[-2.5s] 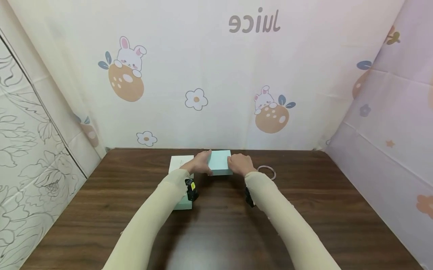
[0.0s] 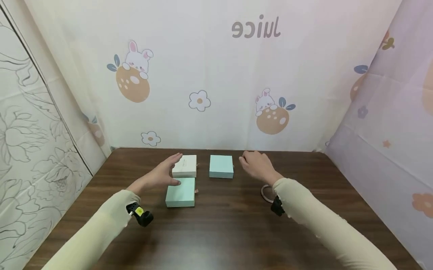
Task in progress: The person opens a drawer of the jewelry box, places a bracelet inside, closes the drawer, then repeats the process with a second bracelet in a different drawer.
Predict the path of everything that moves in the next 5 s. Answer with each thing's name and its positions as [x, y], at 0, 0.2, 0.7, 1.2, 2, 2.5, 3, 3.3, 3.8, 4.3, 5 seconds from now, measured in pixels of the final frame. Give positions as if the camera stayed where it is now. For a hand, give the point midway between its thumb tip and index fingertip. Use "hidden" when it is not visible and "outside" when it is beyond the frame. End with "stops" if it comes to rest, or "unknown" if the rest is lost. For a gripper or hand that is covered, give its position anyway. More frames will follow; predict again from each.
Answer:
mint green jewelry box: [181, 192] [181, 192] [181, 192] [180, 191] [182, 191] [189, 191] [201, 193] [211, 198] [219, 204] stops
left hand: [187, 169] [186, 175] [180, 187] [179, 191] [181, 192] [188, 191] [200, 192] [210, 196] [217, 203] stops
right hand: [250, 162] [242, 168] [217, 181] [204, 189] [202, 193] [210, 193] [223, 195] [232, 200] [239, 206] [240, 208] [243, 208]

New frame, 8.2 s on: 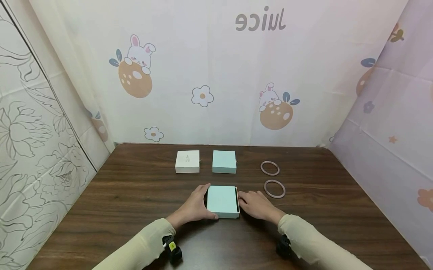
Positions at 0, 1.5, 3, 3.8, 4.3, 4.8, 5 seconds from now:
mint green jewelry box: [222, 202] [221, 202] [215, 202] [211, 203] stops
left hand: [221, 200] [219, 201] [212, 201] [209, 202] stops
right hand: [248, 204] [247, 204] [253, 204] [256, 205] [257, 205] [262, 200] [266, 198]

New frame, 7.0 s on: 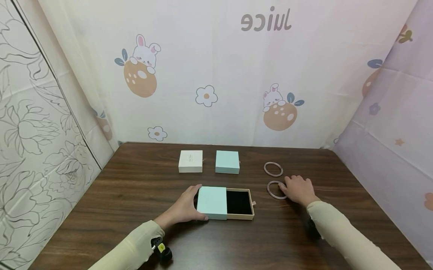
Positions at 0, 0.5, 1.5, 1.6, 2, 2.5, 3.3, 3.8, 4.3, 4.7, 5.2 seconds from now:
pale pink bangle bracelet: [277, 190] [276, 189] [272, 187] [270, 187] [264, 188] [256, 191] [247, 197] [243, 199] [240, 201] stops
right hand: [291, 187] [291, 188] [287, 187] [286, 187] [280, 187] [272, 189] [263, 193] [259, 194] [255, 195] [253, 195] [252, 195]

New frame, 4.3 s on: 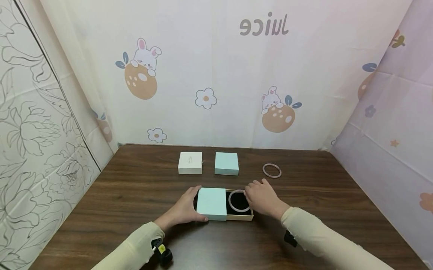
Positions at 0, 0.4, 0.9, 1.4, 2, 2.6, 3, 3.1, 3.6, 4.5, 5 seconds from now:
right hand: [255, 196] [252, 196] [251, 196] [251, 196] [250, 196] [256, 191] [262, 198] [262, 202] [261, 207] [257, 208] [253, 207]

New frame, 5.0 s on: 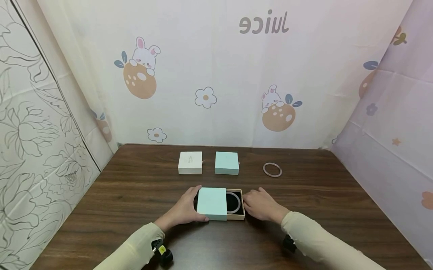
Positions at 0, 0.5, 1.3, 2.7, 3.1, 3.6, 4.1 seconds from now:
right hand: [253, 206] [249, 206] [243, 206] [237, 205] stops

